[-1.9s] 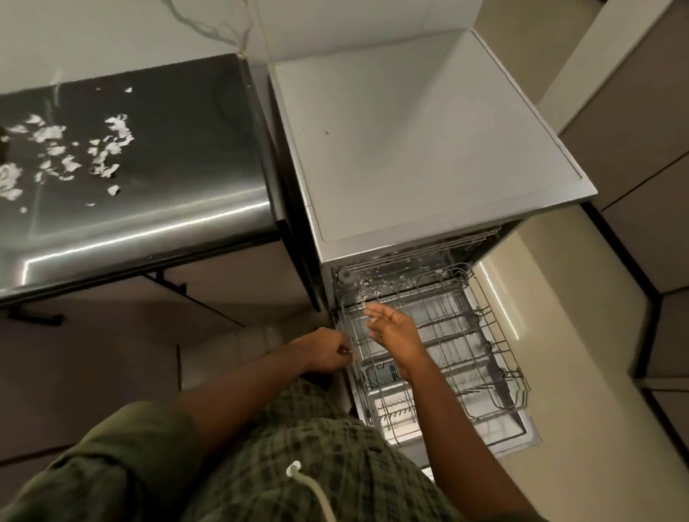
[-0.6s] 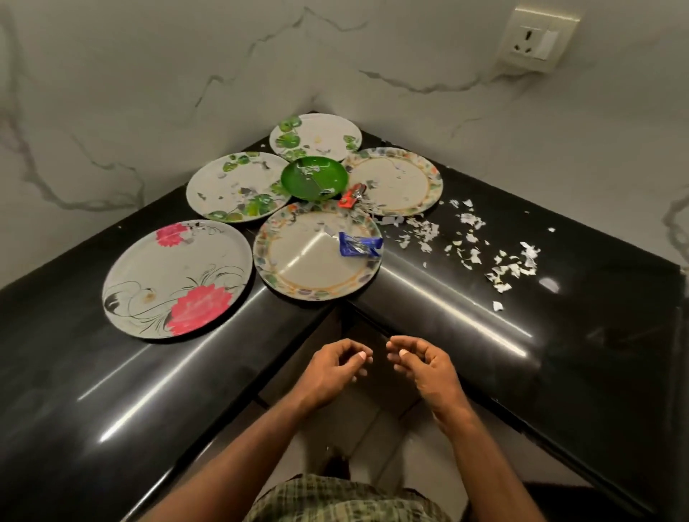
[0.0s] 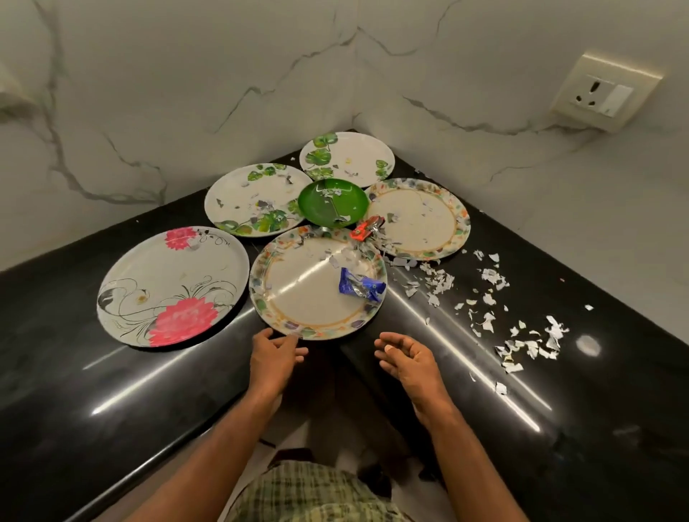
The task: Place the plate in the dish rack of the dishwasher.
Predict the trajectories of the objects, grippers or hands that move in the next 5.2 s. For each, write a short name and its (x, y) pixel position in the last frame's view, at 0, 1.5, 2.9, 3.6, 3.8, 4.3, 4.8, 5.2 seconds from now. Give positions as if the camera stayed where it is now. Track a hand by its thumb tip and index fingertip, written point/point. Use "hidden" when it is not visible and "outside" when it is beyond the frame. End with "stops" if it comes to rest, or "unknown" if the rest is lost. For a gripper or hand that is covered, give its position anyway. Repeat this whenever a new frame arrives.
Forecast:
plate with multicolored rim: (318, 282) (384, 261) (506, 461) outside outside outside outside outside
left hand: (294, 331)/(277, 327) (318, 248)/(340, 262) (444, 371)/(461, 391) outside outside unknown
right hand: (388, 348)/(381, 337) (490, 237)/(453, 257) outside outside outside unknown

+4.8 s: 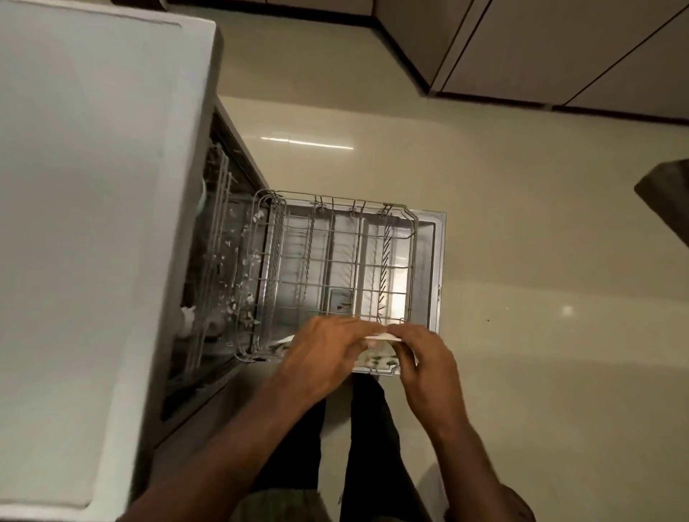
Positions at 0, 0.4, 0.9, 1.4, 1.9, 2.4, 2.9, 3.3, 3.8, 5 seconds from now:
plate with multicolored rim: (361, 347) (381, 272) (390, 188) (380, 203) (373, 207) stops
left hand: (372, 339)/(384, 324) (328, 253)/(332, 248) (341, 179)/(348, 172) (337, 192)/(342, 184) (326, 229)/(319, 203) (347, 317)/(345, 292) (283, 385)/(262, 343) outside outside outside
right hand: (397, 344)/(385, 330) (431, 268)/(425, 255) (434, 189)/(431, 182) (422, 203)/(419, 196) (418, 239)/(428, 221) (365, 326)/(354, 312) (317, 328)/(296, 333) outside outside outside

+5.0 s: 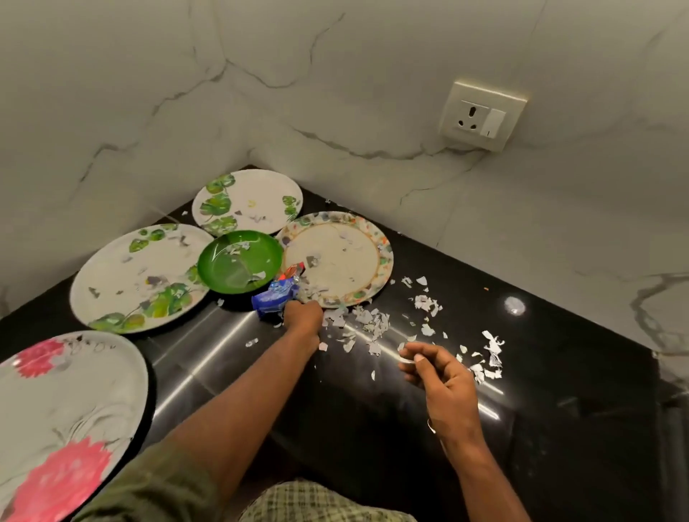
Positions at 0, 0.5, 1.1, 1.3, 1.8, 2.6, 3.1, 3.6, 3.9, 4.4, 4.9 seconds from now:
plate with multicolored rim: (334, 258) (347, 247) (382, 217) (414, 251) (417, 319) (513, 483) outside outside hidden outside outside
left hand: (314, 309)/(312, 306) (335, 282)/(336, 271) (365, 302)/(381, 299) (361, 318)/(370, 306) (336, 278)/(351, 268) (473, 370)/(491, 375) outside outside unknown
right hand: (420, 361)/(408, 349) (427, 343)/(418, 331) (435, 352)/(425, 339) (450, 349)/(439, 337) (538, 353)/(502, 338) outside outside outside unknown

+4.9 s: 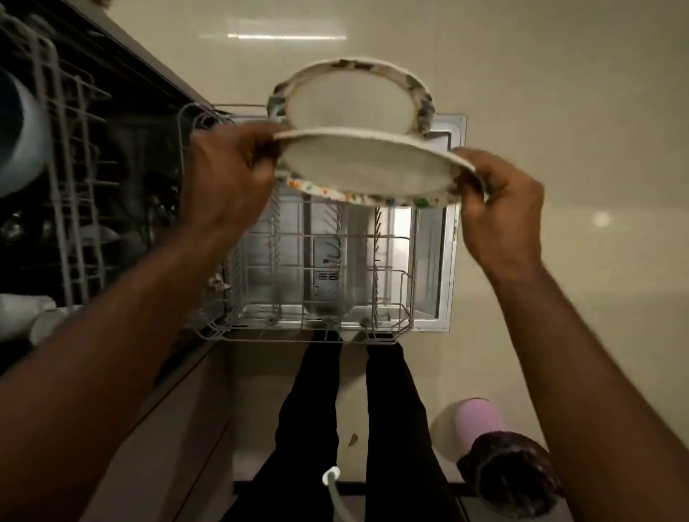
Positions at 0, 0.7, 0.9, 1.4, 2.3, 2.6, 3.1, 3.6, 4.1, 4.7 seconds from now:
plate with multicolored rim: (371, 168) (360, 143) (357, 144) (355, 134) stops
left hand: (276, 151)/(295, 125) (299, 129)/(300, 113) (287, 130)/(290, 108) (307, 240)/(299, 197) outside outside outside outside outside outside
right hand: (461, 183)/(444, 154) (424, 144)/(414, 130) (428, 152)/(411, 133) (418, 242)/(415, 208) outside unknown

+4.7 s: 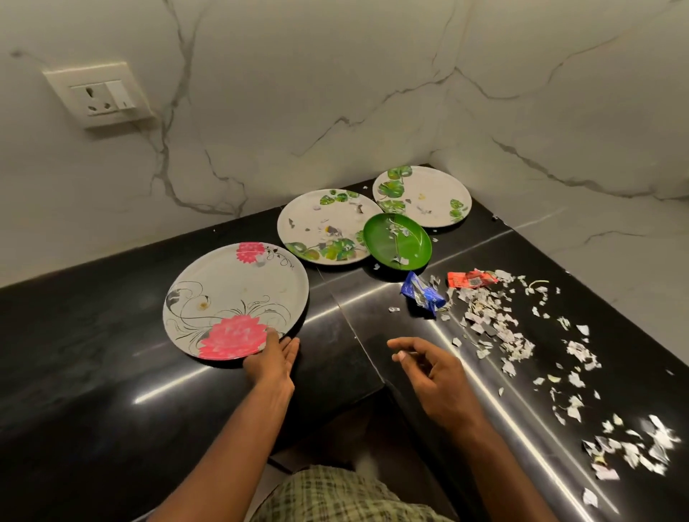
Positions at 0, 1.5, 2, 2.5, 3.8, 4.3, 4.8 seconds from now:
white plate with pink flowers: (236, 300) (447, 261) (558, 422) outside hidden hidden hidden
left hand: (277, 330)/(276, 339) (380, 232)/(375, 216) (497, 329)/(502, 338) outside unknown
right hand: (401, 358)/(390, 345) (530, 356)/(520, 340) outside outside unknown

